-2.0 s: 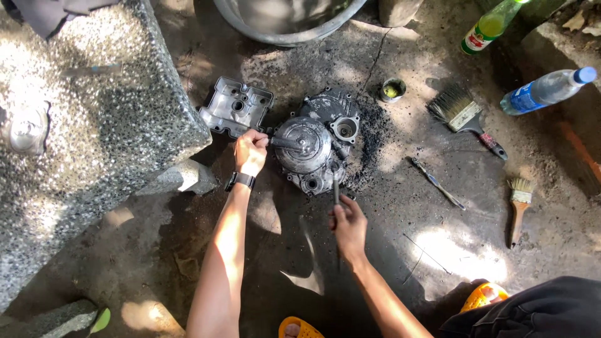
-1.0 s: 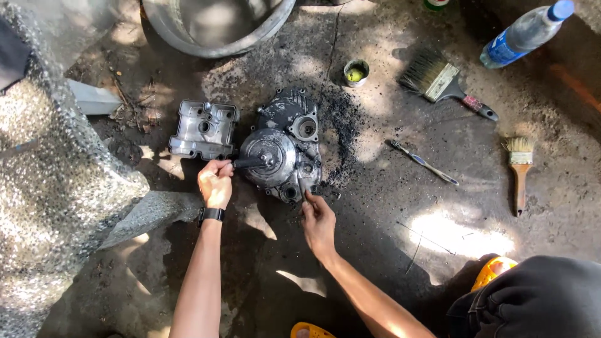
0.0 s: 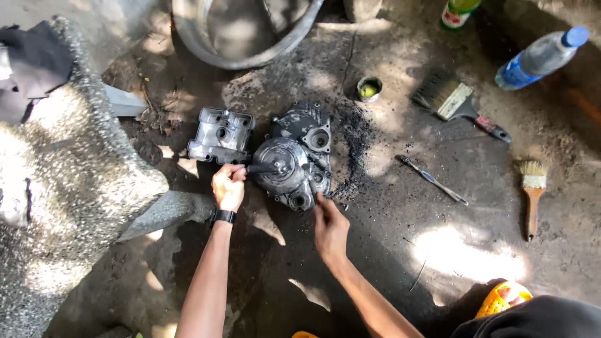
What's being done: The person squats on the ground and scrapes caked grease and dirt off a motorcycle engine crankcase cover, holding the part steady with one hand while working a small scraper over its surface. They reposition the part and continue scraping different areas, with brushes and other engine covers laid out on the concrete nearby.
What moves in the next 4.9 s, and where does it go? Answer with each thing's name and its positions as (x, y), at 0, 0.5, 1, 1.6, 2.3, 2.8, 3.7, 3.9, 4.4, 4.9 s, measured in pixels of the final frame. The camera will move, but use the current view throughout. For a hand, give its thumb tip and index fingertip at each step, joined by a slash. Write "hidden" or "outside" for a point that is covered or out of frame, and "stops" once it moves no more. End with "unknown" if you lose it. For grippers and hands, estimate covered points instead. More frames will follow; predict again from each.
long thin metal scraper: (316, 199) (309, 200) (306, 199) (304, 210) (300, 221) (297, 229) (305, 234) (308, 233) (318, 229) (319, 217)
right hand: (317, 208)/(320, 195) (313, 206)/(303, 190) (309, 207)/(302, 192) (307, 220)/(303, 212) (299, 222)/(301, 213) (299, 216)/(300, 210) (305, 217)/(306, 210) (307, 216)/(308, 209) (316, 210)/(315, 205) (318, 195)/(318, 195)

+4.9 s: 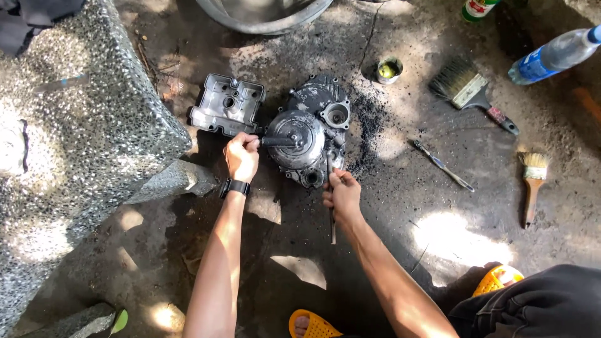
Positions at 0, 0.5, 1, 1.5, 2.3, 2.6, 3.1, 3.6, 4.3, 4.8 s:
long thin metal scraper: (332, 195) (328, 202) (328, 196) (332, 203) (352, 170) (351, 169) (380, 184) (353, 171) (356, 174) (356, 166)
right hand: (332, 173)/(332, 173) (330, 180)/(326, 182) (327, 175)/(329, 173) (330, 203)/(333, 195) (352, 169)/(351, 163) (351, 171)/(350, 166) (380, 188)/(382, 179) (358, 178)/(357, 173) (358, 181)/(357, 176) (358, 171)/(358, 172)

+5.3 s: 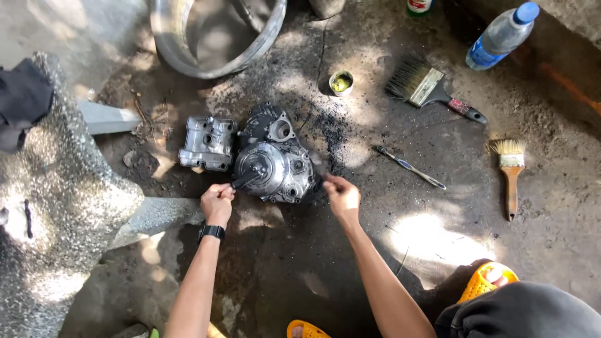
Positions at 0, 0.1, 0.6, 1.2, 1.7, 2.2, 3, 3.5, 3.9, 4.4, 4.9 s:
long thin metal scraper: (325, 178) (325, 178) (330, 177) (327, 165) (328, 173) (326, 162) (331, 165) (349, 155) (322, 160) (324, 149) (327, 150)
right hand: (326, 183)/(330, 175) (326, 183)/(327, 176) (332, 181)/(332, 176) (328, 168)/(327, 161) (329, 174)/(327, 170) (329, 164)/(327, 158) (330, 167)/(330, 162) (355, 160)/(353, 164) (326, 166)/(313, 159) (330, 155)/(312, 152) (336, 155)/(314, 151)

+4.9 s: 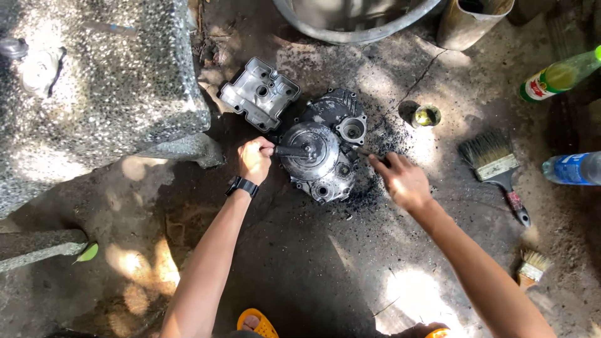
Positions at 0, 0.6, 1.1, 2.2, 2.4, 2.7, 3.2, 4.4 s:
short flat black scraper: (289, 151) (286, 150) (282, 155) (265, 165) stops
long thin metal scraper: (385, 162) (376, 170) (360, 163) (368, 158) (371, 163) stops
left hand: (265, 151)/(271, 145) (261, 151)/(267, 144) (260, 154)/(264, 149) (252, 165)/(257, 161) stops
right hand: (391, 172)/(371, 157) (366, 172)/(361, 165) (358, 164)/(346, 144) (370, 163)/(365, 156) (374, 169)/(371, 160) (374, 175)/(370, 165) stops

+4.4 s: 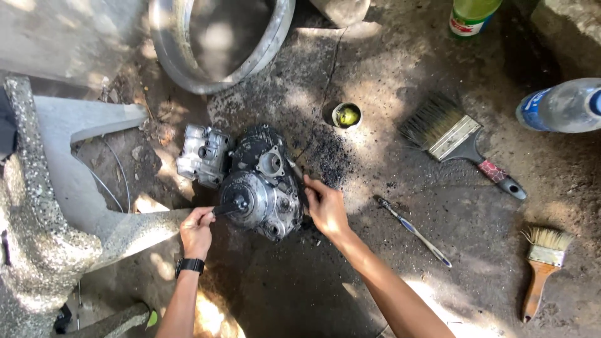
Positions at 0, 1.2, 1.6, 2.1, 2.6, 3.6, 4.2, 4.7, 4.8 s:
short flat black scraper: (225, 208) (225, 204) (225, 205) (226, 205) (228, 205) (228, 206) (229, 200) (233, 200) (235, 197)
long thin metal scraper: (304, 180) (302, 184) (304, 191) (305, 181) (304, 163) (305, 161) (311, 185) (310, 174) (313, 176)
left hand: (211, 214)/(213, 209) (209, 210)/(212, 206) (211, 210)/(213, 205) (211, 210)/(215, 205) (212, 210)/(216, 207) (212, 211)/(216, 207) (215, 207)/(218, 204) (218, 206)/(221, 202) (218, 203)/(223, 200)
right hand: (310, 189)/(306, 180) (306, 197)/(302, 185) (308, 201)/(308, 189) (309, 192)/(305, 183) (309, 173)/(306, 162) (308, 167)/(305, 158) (314, 194)/(312, 183) (314, 183)/(313, 173) (318, 189)/(316, 178)

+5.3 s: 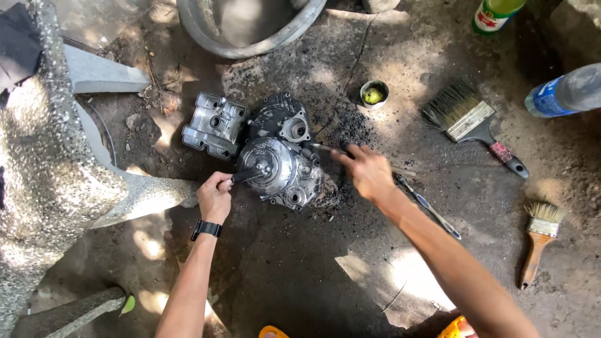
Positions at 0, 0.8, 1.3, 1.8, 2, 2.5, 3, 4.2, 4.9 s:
short flat black scraper: (245, 176) (246, 175) (248, 173) (246, 174) (246, 175) (246, 173) (246, 172) (262, 163) (271, 166)
long thin metal scraper: (357, 159) (373, 165) (357, 171) (343, 181) (345, 181) (343, 190) (340, 195) (385, 199) (424, 232)
left hand: (226, 179)/(230, 176) (226, 182)/(230, 177) (228, 178)/(231, 175) (227, 178)/(229, 175) (228, 178)/(230, 175) (229, 178)/(231, 175) (228, 177)/(230, 174) (244, 166)/(247, 163) (251, 172)/(255, 168)
right hand: (348, 165)/(334, 151) (356, 161)/(346, 158) (347, 170)/(345, 164) (346, 190)/(344, 181) (347, 187)/(343, 179) (346, 197)/(342, 191) (341, 200)/(339, 194) (384, 212)/(374, 184) (419, 246)/(412, 222)

